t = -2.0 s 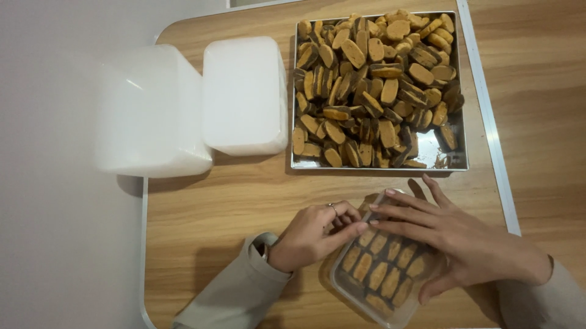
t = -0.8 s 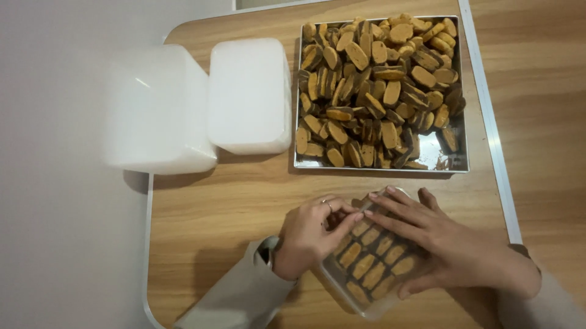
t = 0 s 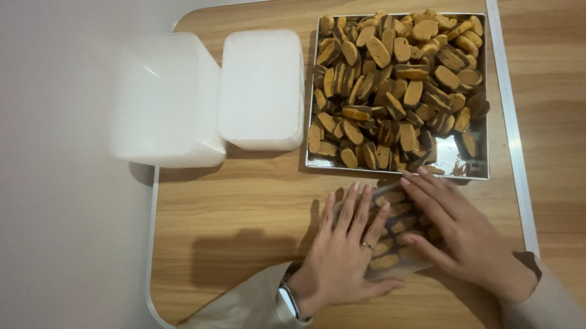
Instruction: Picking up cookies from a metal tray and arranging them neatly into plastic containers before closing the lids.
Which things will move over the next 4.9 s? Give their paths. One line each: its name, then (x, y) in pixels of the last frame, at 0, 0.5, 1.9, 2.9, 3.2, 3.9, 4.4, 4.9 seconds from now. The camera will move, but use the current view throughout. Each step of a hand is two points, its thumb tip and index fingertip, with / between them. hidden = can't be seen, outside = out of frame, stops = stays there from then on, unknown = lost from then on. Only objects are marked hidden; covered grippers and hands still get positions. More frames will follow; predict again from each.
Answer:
lidded clear plastic container filled with cookies: (392, 228) (387, 228) (404, 227) stops
left hand: (405, 284)/(388, 202) (400, 282)/(393, 204) (415, 280)/(412, 202) (413, 275)/(411, 202) (411, 280)/(412, 212) (410, 281)/(405, 191) stops
right hand: (403, 242)/(403, 181) (395, 243)/(392, 185) (418, 223)/(405, 181) (406, 225)/(407, 184) (401, 230)/(405, 187) (406, 222)/(404, 185) stops

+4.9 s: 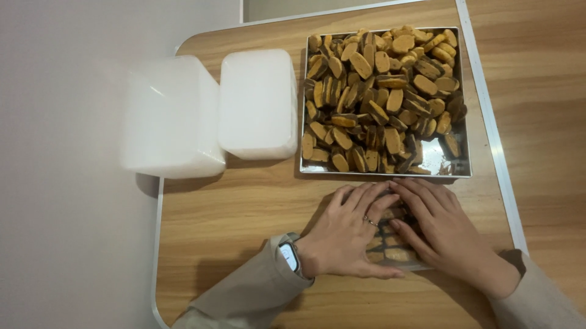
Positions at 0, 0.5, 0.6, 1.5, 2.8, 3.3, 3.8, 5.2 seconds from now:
lidded clear plastic container filled with cookies: (395, 229) (395, 230) (395, 231) (345, 236) (215, 228) (206, 218) (189, 239) (190, 243)
left hand: (402, 275)/(395, 193) (403, 276)/(396, 192) (403, 277)/(395, 193) (366, 284)/(363, 210) (244, 241)/(185, 216) (234, 227)/(174, 208) (239, 235)/(233, 226) (357, 194)/(364, 181)
right hand: (394, 224)/(393, 186) (394, 225)/(392, 185) (395, 225)/(392, 186) (427, 218)/(415, 190) unknown

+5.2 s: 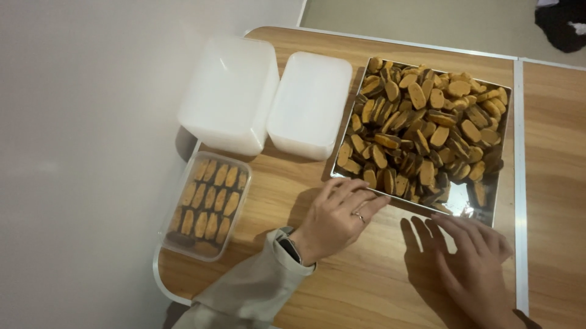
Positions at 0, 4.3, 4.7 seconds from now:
left hand: (376, 209)/(388, 197) (391, 206)/(399, 186) (342, 154)/(340, 130)

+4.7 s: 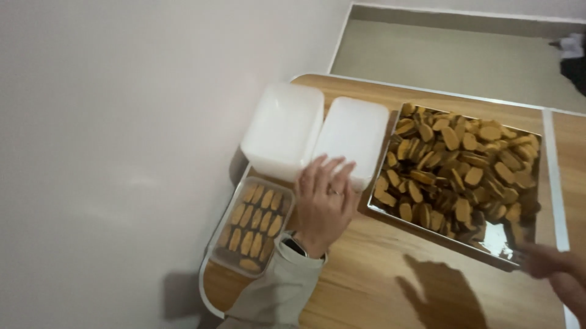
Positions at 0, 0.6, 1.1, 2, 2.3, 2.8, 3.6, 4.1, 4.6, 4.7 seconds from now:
clear plastic container without a lid: (283, 128) (283, 128) (283, 128) (283, 128) (282, 128) (285, 128) (508, 249) (465, 282) (449, 281) (454, 282)
left hand: (353, 182)/(352, 161) (448, 208)/(449, 193) (475, 181)/(472, 177) (314, 155)/(299, 138) (300, 158)/(299, 155) (297, 146)/(292, 142) (467, 321)/(473, 327) (434, 313)/(432, 320) (416, 314)/(434, 313) (413, 313)/(435, 312)
right hand: (534, 272)/(523, 251) (377, 306)/(398, 268) (383, 263)/(419, 246) (471, 297)/(469, 268) (491, 284)/(493, 260) (502, 277)/(503, 256) (539, 273)/(533, 264) (504, 300)/(491, 285) (474, 315)/(497, 328) (474, 316)/outside

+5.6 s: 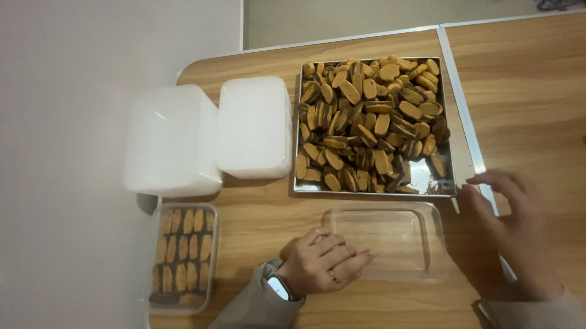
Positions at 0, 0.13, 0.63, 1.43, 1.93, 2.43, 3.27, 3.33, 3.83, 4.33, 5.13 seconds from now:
oval golden cookie with dark edges: (438, 165) (438, 165) (439, 168) (432, 181) (413, 218) (410, 212) stops
oval golden cookie with dark edges: (405, 168) (405, 168) (405, 168) (405, 168) (405, 168) (405, 168) (405, 168) (405, 168) (401, 165) (403, 167) (420, 166)
left hand: (368, 259)/(369, 257) (371, 261)/(369, 257) (371, 256)/(365, 245) (350, 231)/(353, 222) (345, 231)/(354, 223) (345, 231)/(353, 224) (344, 231)/(352, 225) stops
right hand: (468, 189)/(470, 183) (460, 188)/(465, 175) (429, 183)/(441, 166) (428, 195)/(432, 176) (426, 228)/(412, 206) (423, 226)/(416, 201) (419, 192)/(418, 178) (414, 186)/(414, 175) (406, 182)/(400, 161) (399, 180)/(411, 162) (428, 168)/(429, 166)

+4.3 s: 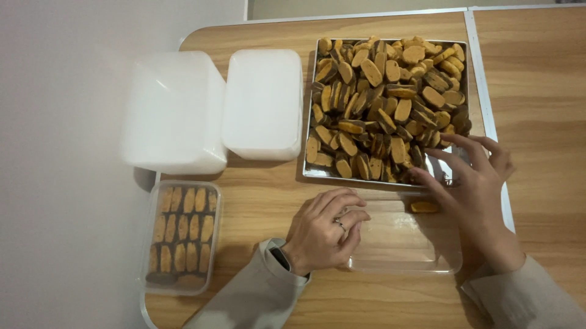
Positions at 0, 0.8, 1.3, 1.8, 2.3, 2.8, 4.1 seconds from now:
oval golden cookie with dark edges: (418, 156) (435, 157) (432, 194) (427, 228) (412, 231) (411, 228) (423, 217)
right hand: (416, 170)/(430, 152) (449, 159)/(450, 158) (450, 193)/(443, 185) (428, 231)/(420, 217) (421, 233)/(427, 212) (407, 241)/(407, 221) (433, 229)/(410, 211)

